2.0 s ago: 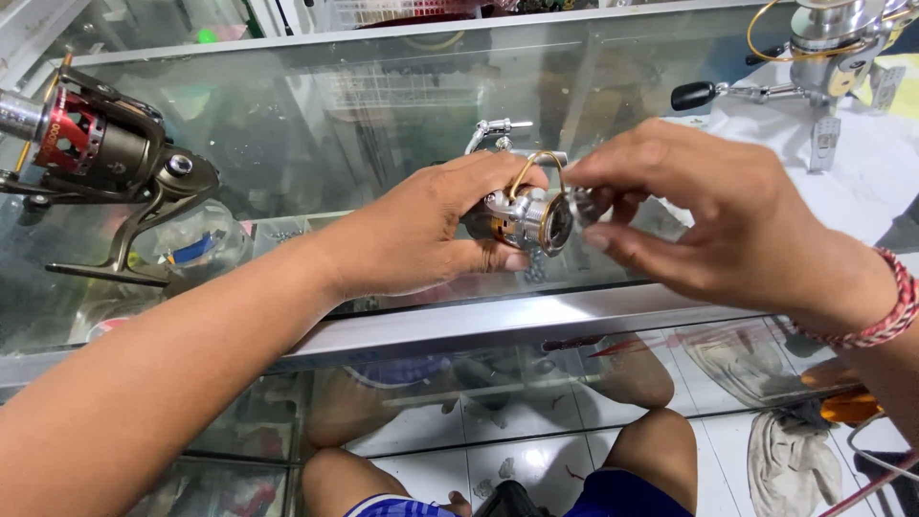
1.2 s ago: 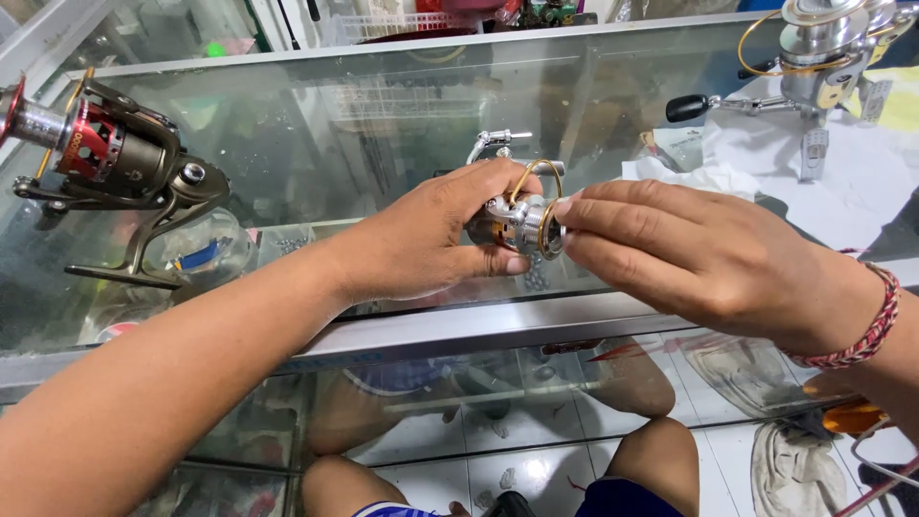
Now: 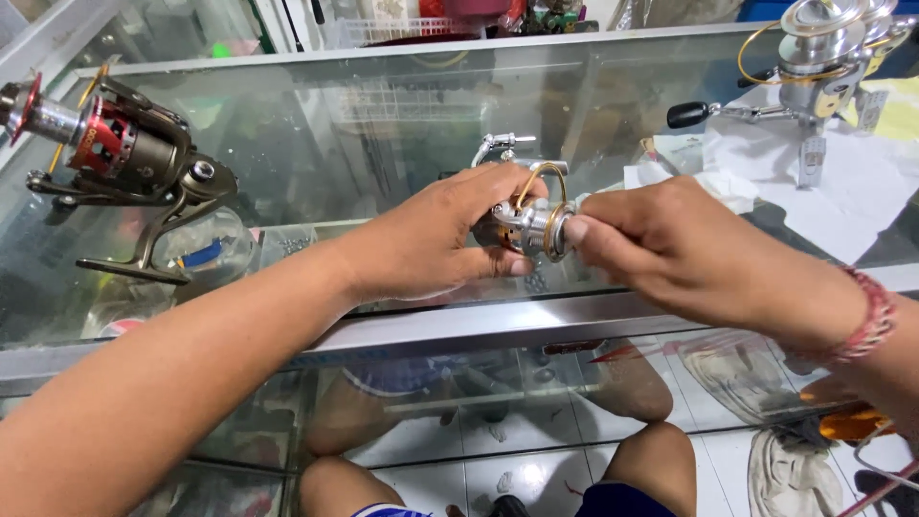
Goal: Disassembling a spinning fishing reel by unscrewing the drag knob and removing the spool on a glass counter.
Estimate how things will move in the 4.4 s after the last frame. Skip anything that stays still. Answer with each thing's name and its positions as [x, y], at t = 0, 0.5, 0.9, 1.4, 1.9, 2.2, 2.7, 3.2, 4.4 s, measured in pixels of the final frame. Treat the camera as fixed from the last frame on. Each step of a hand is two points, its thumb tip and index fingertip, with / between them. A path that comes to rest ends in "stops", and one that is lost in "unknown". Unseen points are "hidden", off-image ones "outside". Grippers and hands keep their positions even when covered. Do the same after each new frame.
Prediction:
small silver spinning reel with gold bail: [523, 225] [524, 226] [523, 225] [523, 213] [470, 131] [475, 132] [473, 130] [564, 216] [646, 141]
round silver drag knob: [569, 228] [568, 230] [568, 228] [570, 217] [507, 111] [508, 112] [489, 105] [597, 173] [682, 80]
left hand: [527, 268]/[541, 219] [527, 271]/[542, 218] [528, 266]/[536, 220] [538, 262]/[544, 202] [504, 182]/[493, 112] [504, 182]/[493, 116] [482, 182]/[501, 94] [521, 253]/[580, 202] [481, 168]/[484, 167]
right hand: [569, 233]/[614, 275] [573, 229]/[610, 284] [574, 239]/[616, 264] [578, 219]/[619, 226] [615, 123]/[606, 121] [581, 117]/[561, 114] [537, 150]/[508, 50] [699, 344]/[720, 360] [702, 202]/[723, 259]

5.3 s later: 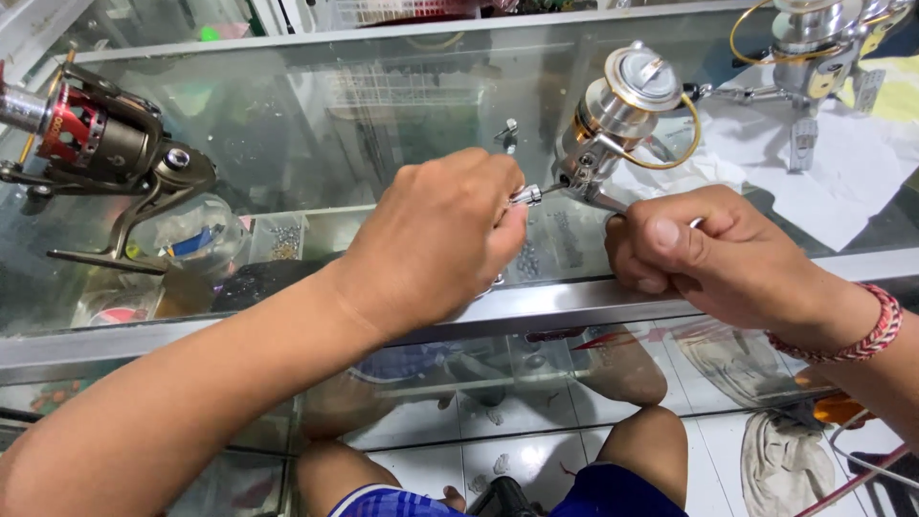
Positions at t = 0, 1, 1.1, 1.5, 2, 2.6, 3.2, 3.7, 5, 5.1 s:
small silver spinning reel with gold bail: [615, 126] [583, 171] [566, 168] [516, 113] [428, 98] [442, 141] [451, 140] [451, 136] [456, 144] [456, 143]
round silver drag knob: [648, 72] [604, 147] [579, 153] [519, 77] [408, 72] [425, 117] [436, 113] [440, 110] [445, 123] [446, 121]
silver crank handle with black grip: [517, 204] [477, 302] [484, 301] [463, 203] [386, 218] [385, 233] [386, 237] [388, 235] [397, 245] [396, 246]
small silver handle screw cap: [508, 132] [508, 132] [508, 132] [508, 132] [508, 132] [512, 148] [516, 163] [512, 161] hidden hidden
left hand: [519, 208]/[502, 203] [499, 245]/[488, 251] [495, 240]/[486, 240] [523, 226]/[513, 113] [481, 146]/[460, 65] [476, 198]/[491, 135] [481, 188]/[486, 147] [480, 186]/[480, 149] [490, 191]/[483, 144] [491, 189]/[482, 148]
right hand: [650, 230]/[683, 282] [597, 312]/[657, 334] [576, 320]/[631, 340] [528, 263]/[579, 291] [592, 208]/[526, 161] [526, 143]/[514, 145] [511, 179]/[514, 138] [508, 177]/[509, 154] [512, 169]/[525, 167] [509, 171]/[535, 176]

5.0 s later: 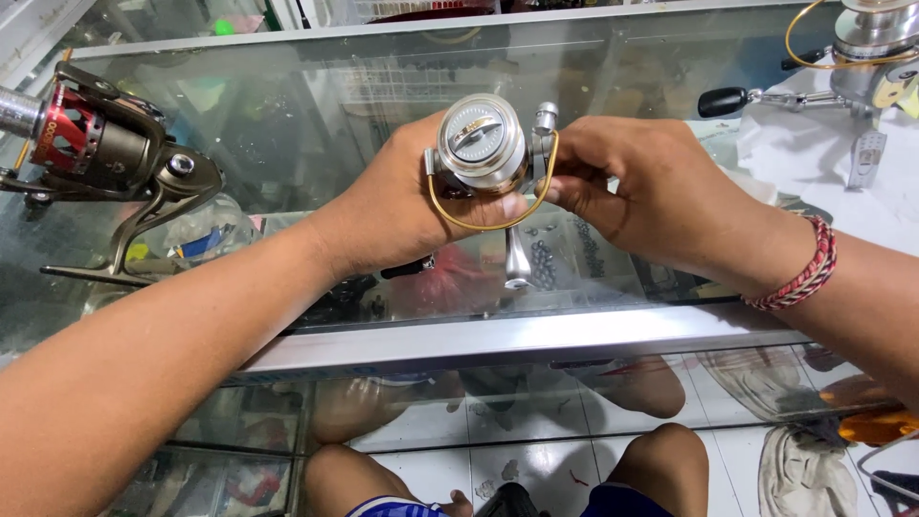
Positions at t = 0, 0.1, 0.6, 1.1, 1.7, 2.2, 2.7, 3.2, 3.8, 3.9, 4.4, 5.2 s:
round silver drag knob: [475, 134] [477, 131] [491, 124] stops
right hand: [546, 182]/[560, 181] [543, 185]/[570, 190] [537, 207]/[527, 199] [537, 218]/[532, 184] [535, 213]/[550, 134] [536, 211]/[526, 114] [531, 221]/[521, 114] [547, 217]/[528, 97] [535, 207]/[520, 104] [538, 223]/[524, 99] [538, 223]/[524, 85] [578, 229]/[527, 78]

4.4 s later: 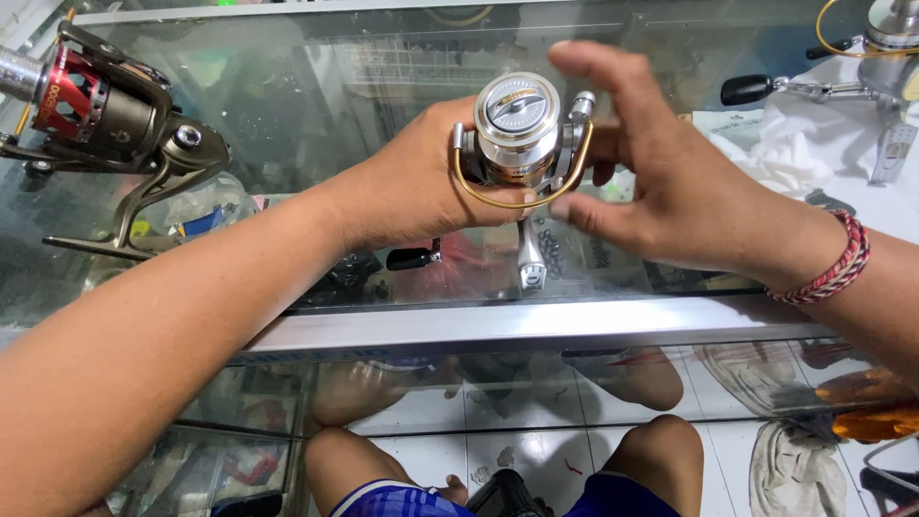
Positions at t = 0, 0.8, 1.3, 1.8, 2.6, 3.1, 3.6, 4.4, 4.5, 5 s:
right hand: [557, 208]/[552, 61] [598, 214]/[554, 54] [596, 218]/[554, 61] [605, 212]/[560, 54] [610, 186]/[585, 19] [604, 197]/[566, 26] [601, 214]/[561, 51] [589, 192]/[584, 15] [590, 213]/[561, 51] [567, 203]/[577, 30]

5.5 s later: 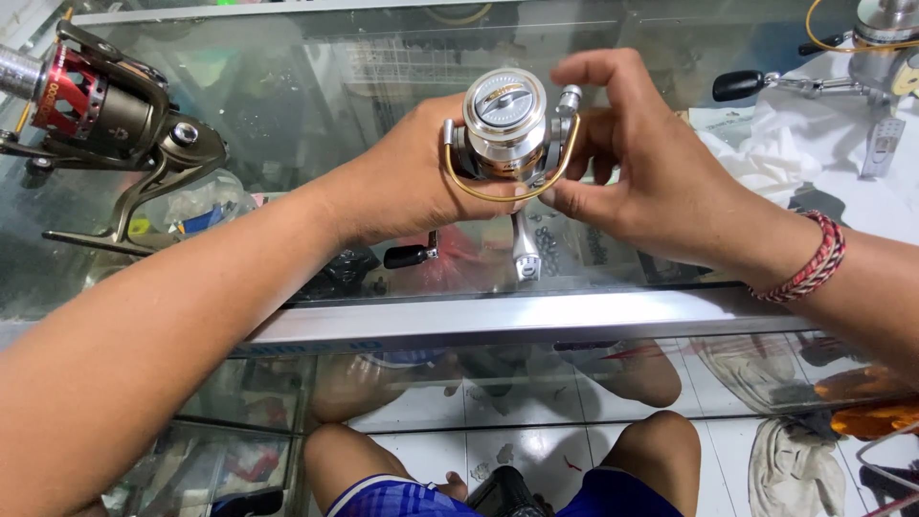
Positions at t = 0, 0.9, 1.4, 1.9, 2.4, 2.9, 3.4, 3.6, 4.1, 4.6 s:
small silver spinning reel with gold bail: [507, 135] [555, 213] [598, 305] [589, 314] [589, 324] [574, 314] [573, 313] [573, 316] [563, 310] [576, 237]
round silver drag knob: [504, 101] [552, 181] [566, 270] [558, 274] [555, 288] [535, 280] [538, 280] [537, 282] [533, 276] [591, 215]
silver crank handle with black grip: [422, 253] [437, 337] [488, 454] [490, 461] [492, 472] [489, 456] [488, 452] [488, 458] [473, 459] [506, 387]
left hand: [527, 199]/[532, 144] [587, 293]/[613, 191] [650, 388]/[657, 285] [643, 402]/[659, 294] [659, 415]/[657, 306] [636, 392]/[634, 291] [636, 394]/[633, 297] [638, 395]/[637, 288] [627, 390]/[626, 290] [607, 293]/[600, 207]
right hand: [542, 193]/[557, 90] [606, 265]/[595, 254] [672, 345]/[691, 322] [676, 363]/[676, 319] [685, 369]/[667, 343] [660, 372]/[652, 310] [663, 360]/[666, 345] [652, 349]/[655, 311] [644, 352]/[622, 303] [660, 418]/[633, 408]

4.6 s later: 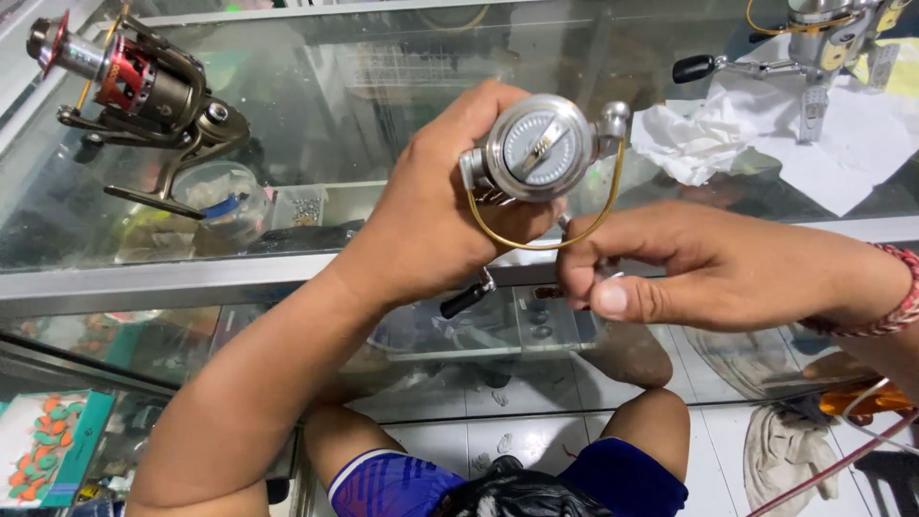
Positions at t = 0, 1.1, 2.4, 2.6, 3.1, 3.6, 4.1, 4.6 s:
small silver spinning reel with gold bail: [531, 165] [631, 73] [525, 97] [531, 112] [521, 77] [588, 48] [553, 73] [560, 70]
round silver drag knob: [541, 146] [672, 40] [528, 56] [536, 77] [524, 45] [609, 8] [564, 39] [582, 44]
silver crank handle with black grip: [481, 289] [516, 170] hidden hidden hidden [494, 114] [480, 148] [478, 144]
left hand: [557, 209]/[547, 138] [485, 208]/[484, 206] [557, 155]/[535, 74] [555, 161]/[534, 90] [552, 121]/[524, 49] [529, 126]/[517, 69] [483, 201]/[418, 190] [473, 201]/[427, 196]
right hand: [597, 299]/[585, 310] [663, 192]/[690, 230] [549, 168]/[540, 150] [559, 169]/[573, 186] [590, 191]/[582, 184] [584, 202]/[565, 194] [565, 199]/[549, 201] [567, 202]/[555, 211]

